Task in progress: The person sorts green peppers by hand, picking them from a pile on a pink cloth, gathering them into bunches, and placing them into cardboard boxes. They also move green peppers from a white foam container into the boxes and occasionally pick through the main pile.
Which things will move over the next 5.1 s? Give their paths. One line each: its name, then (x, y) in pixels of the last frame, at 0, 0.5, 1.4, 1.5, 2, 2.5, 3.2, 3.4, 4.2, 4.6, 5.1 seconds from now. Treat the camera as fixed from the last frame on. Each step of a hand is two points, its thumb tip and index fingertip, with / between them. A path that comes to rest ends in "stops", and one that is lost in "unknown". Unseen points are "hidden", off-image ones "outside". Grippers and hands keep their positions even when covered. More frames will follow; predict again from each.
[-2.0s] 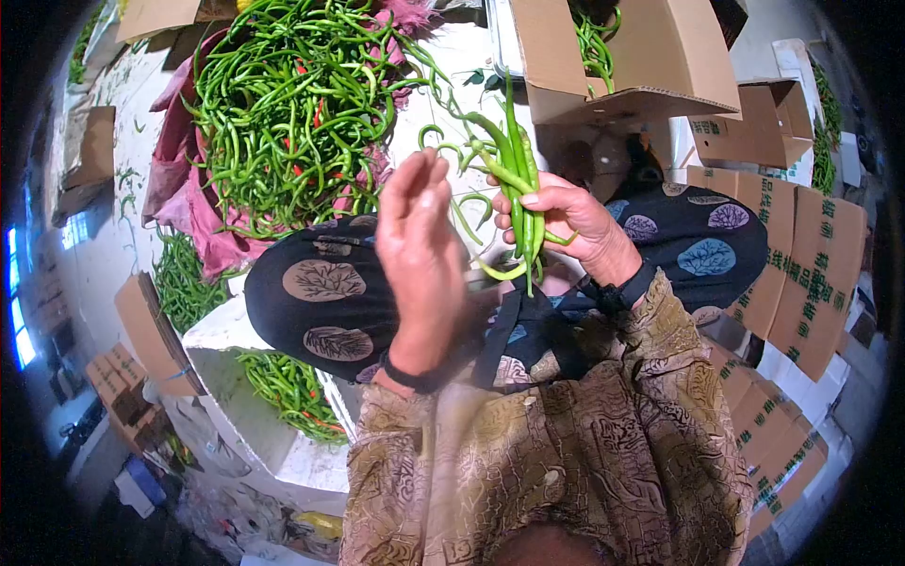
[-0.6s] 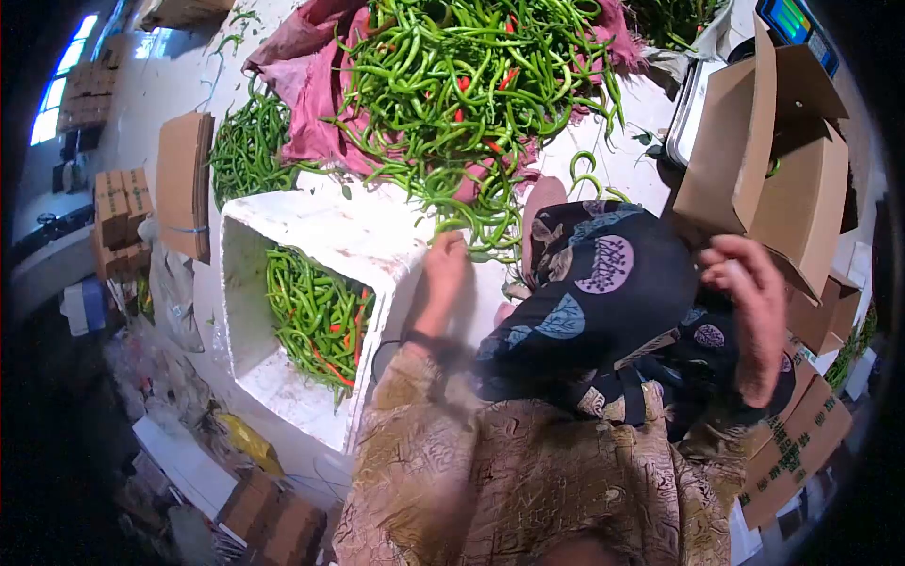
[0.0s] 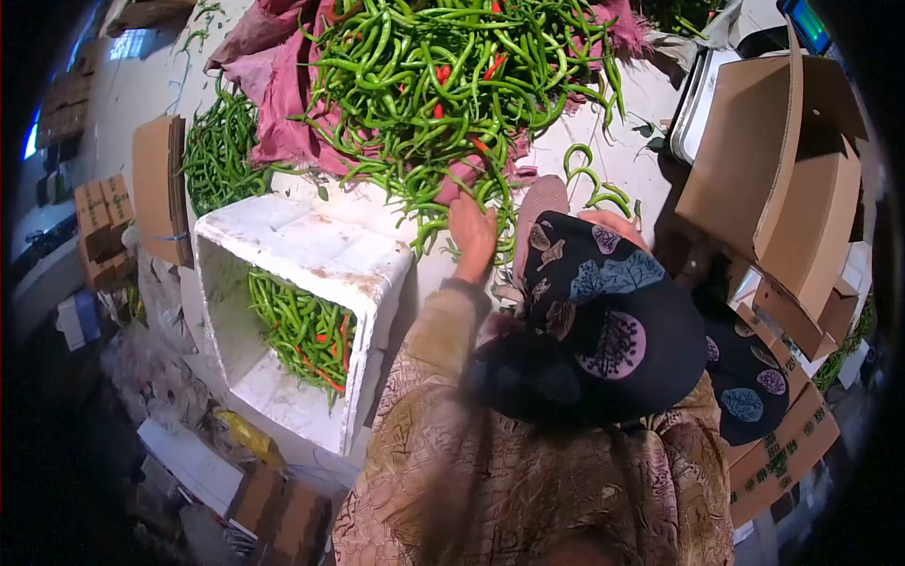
bunch of green peppers: hidden hidden (576, 172) (549, 179) (520, 177) (614, 174) (629, 179) (631, 176) (645, 202) (658, 207) (656, 204)
small handful of green peppers: (492, 215) (497, 204) (510, 228) (513, 232) (511, 208) (483, 200) (499, 197) (517, 176) (588, 144) (576, 133) (613, 154)
left hand: (490, 212)/(470, 197) (486, 210)/(468, 193) (510, 248)/(498, 244) (506, 251)/(497, 246) (520, 214)/(513, 203) (491, 203)/(492, 191) (509, 212)/(506, 206) (528, 187)/(515, 173) (586, 157)/(582, 147) (576, 153)/(568, 138) (613, 173)/(605, 152)
right hand: (591, 225)/(579, 220) (531, 214)/(527, 218) (569, 192)/(578, 182) (550, 199)/(560, 188) (522, 205)/(530, 195) (619, 184)/(623, 180) (631, 187)/(632, 182) (622, 183)/(620, 182) (630, 201)/(629, 201) (644, 202)/(642, 202) (643, 200)/(637, 199)

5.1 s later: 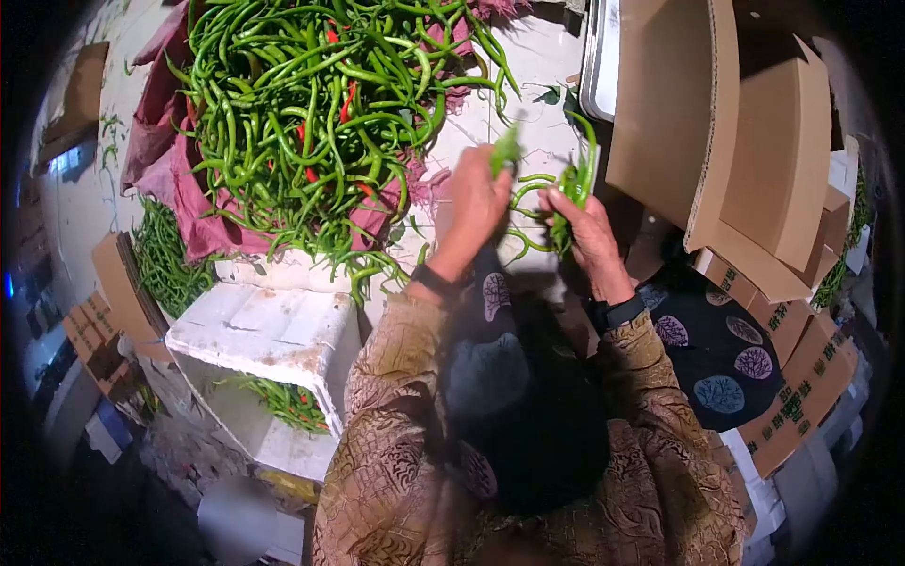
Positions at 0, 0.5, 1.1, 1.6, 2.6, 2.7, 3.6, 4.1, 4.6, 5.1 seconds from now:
bunch of green peppers: (571, 191) (606, 193) (622, 257) (636, 306) (725, 434) (727, 429) (718, 417) (714, 414) (715, 416) (728, 420)
pair of thin green peppers: hidden (547, 237) (559, 229) (536, 168) hidden hidden hidden hidden hidden hidden
left hand: (510, 173)/(495, 152) (494, 208)/(499, 193) (539, 231)/(544, 224) (522, 170)/(531, 166) (834, 426)/(838, 376) unknown
right hand: (552, 194)/(550, 191) (592, 209)/(597, 192) (607, 284)/(622, 272) (612, 346)/(614, 303) (727, 454)/(723, 402) (731, 447)/(726, 398) (721, 432)/(721, 386) (723, 418)/(723, 380) (691, 435)/(702, 404) (734, 422)/(734, 393)

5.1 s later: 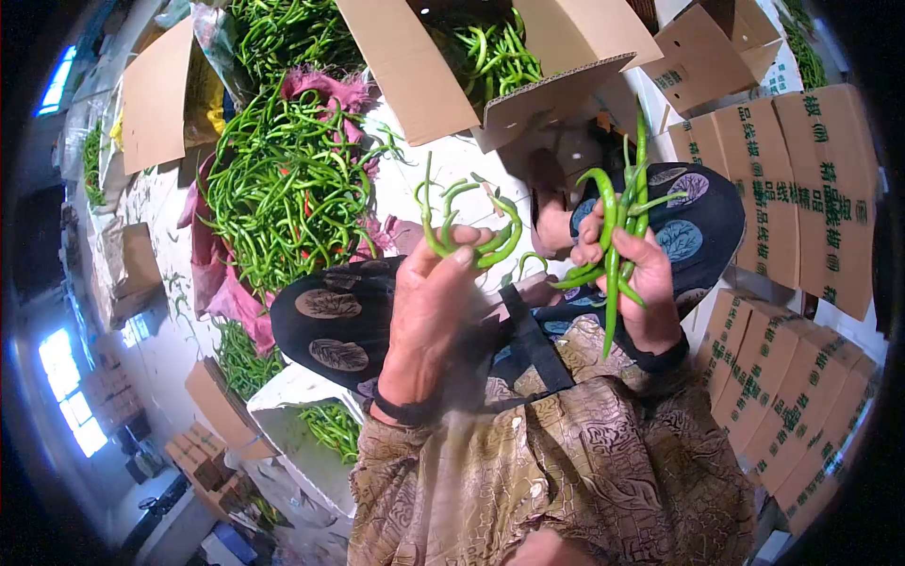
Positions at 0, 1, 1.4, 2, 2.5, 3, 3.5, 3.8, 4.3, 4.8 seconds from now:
bunch of green peppers: (618, 233) (562, 229) (547, 238) (589, 225) (588, 218) (577, 221) (573, 225) (578, 172) hidden hidden
small bunch of curved green peppers: hidden hidden hidden hidden hidden hidden hidden hidden (366, 316) (385, 330)
left hand: (463, 251)/(470, 231) (557, 243)/(535, 191) (537, 264)/(518, 210) (413, 66)/(386, 38) (533, 286)/(534, 262) (522, 289)/(516, 263) (512, 292)/(507, 272) (391, 293)/(397, 265) (367, 335)/(362, 331) (386, 342)/(377, 333)
right hand: (624, 230)/(594, 203) (554, 222)/(539, 210) (538, 243)/(528, 228) (576, 230)/(540, 207) (581, 202)/(531, 189) (571, 225)/(517, 217) (550, 253)/(500, 236) (579, 186)/(532, 208) (448, 90)/(449, 71) (421, 233)/(422, 225)

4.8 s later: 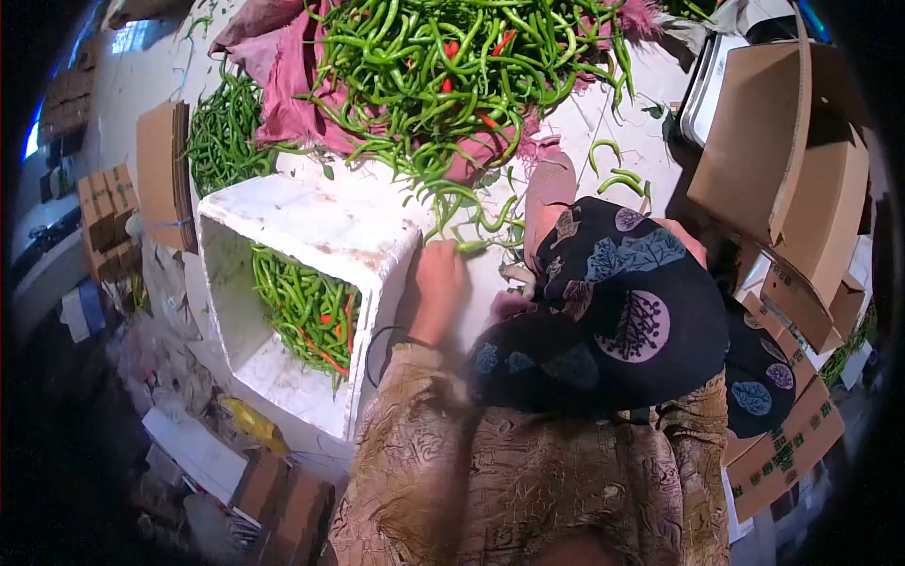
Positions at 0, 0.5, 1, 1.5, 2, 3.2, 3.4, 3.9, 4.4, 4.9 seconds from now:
small bunch of curved green peppers: (464, 243) (485, 218) (500, 192) (551, 149) (623, 142) (616, 156) (617, 158) (600, 141) (627, 173) (640, 163)
left hand: (453, 255)/(453, 240) (465, 217)/(473, 205) (498, 196)/(502, 174) (519, 167)/(518, 117) (329, 255)/(335, 210) (415, 12)/outside (417, 6)/outside (425, 21)/outside outside unknown
right hand: (653, 238)/(649, 225) (631, 232)/(629, 223) (542, 179)/(530, 171) (557, 161)/(543, 143) (639, 129)/(619, 107) (623, 144)/(613, 138) (625, 142)/(614, 137) (604, 116)/(594, 113) (621, 179)/(632, 172) (630, 171)/(626, 165)

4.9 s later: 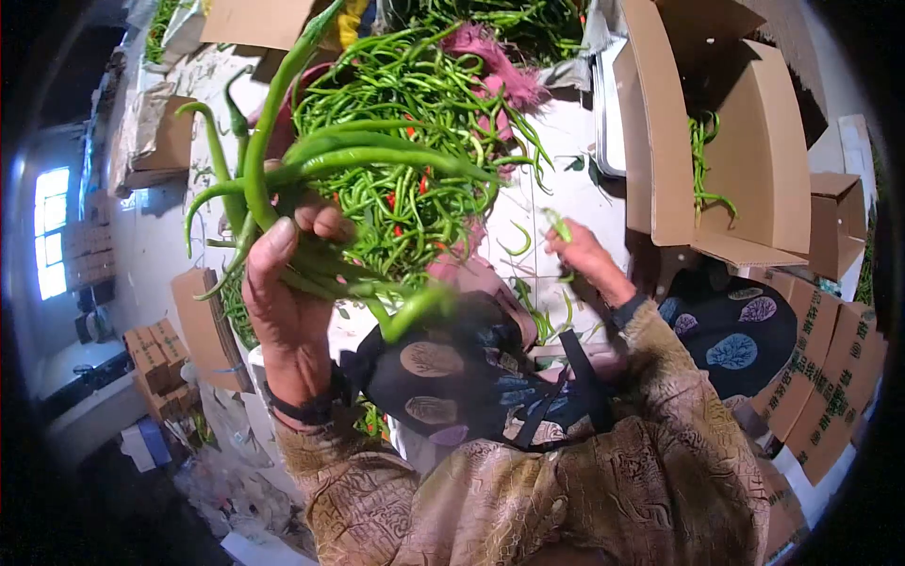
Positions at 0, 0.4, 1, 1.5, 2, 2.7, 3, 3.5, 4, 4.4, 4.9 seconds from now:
small bunch of curved green peppers: (560, 229) (634, 259) (689, 295) (748, 278) hidden hidden hidden hidden hidden hidden hidden
large bunch of long green peppers: (290, 212) (314, 299) (381, 310) (382, 329) (433, 361) (451, 372) (467, 357) (473, 331) (428, 337) (475, 309) (414, 340)
bunch of green peppers: hidden hidden hidden hidden hidden (574, 356) (586, 336) (582, 312) (618, 282) (560, 307) (636, 288)
left hand: (277, 232)/(276, 164) (288, 325)/(292, 279) (354, 347)/(349, 276) (365, 365)/(354, 285) (412, 406)/(426, 308) (421, 400)/(481, 327) (455, 387)/(507, 299) (503, 342)/(507, 293) (449, 347)/(448, 290) (515, 318)/(476, 254) (417, 350)/(429, 329)
right hand: (553, 241)/(550, 237) (638, 251)/(602, 217) (693, 305)/(661, 252) (759, 288)/(731, 215) (573, 346)/(542, 262) (566, 373)/(530, 303) (585, 330)/(555, 285) (579, 308)/(563, 282) (638, 257)/(600, 235) (548, 336)/(566, 278) (650, 277)/(628, 258)

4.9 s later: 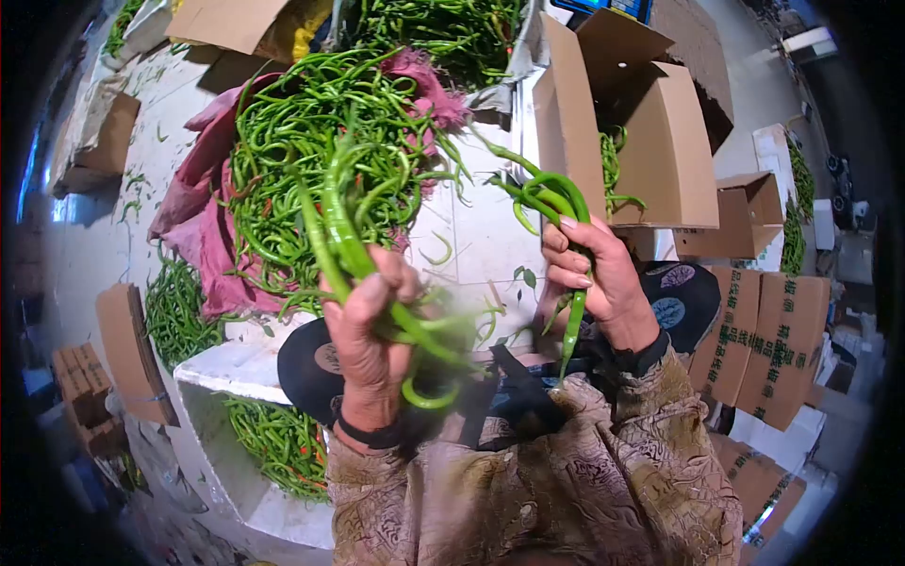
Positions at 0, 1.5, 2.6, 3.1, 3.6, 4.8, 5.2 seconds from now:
large bunch of long green peppers: (371, 276) (420, 268) (440, 278) (442, 269) (445, 270) (442, 257) (455, 255)
bunch of green peppers: (563, 233) (673, 197) hidden hidden hidden hidden hidden
bunch of green peppers: hidden hidden (506, 223) (642, 187) (589, 245) (673, 214) (712, 173)
left hand: (375, 280)/(383, 269) (437, 269)/(429, 240) (457, 256)/(457, 233) (471, 266)/(454, 224) (466, 254)/(458, 215) (461, 249)/(459, 228) (477, 252)/(475, 230)
right hand: (573, 221)/(552, 210) (704, 174)/(665, 136) (513, 229)/(495, 218) (662, 156)/(633, 150) (569, 240)/(569, 224) (693, 186)/(664, 178) (737, 140)/(709, 124)

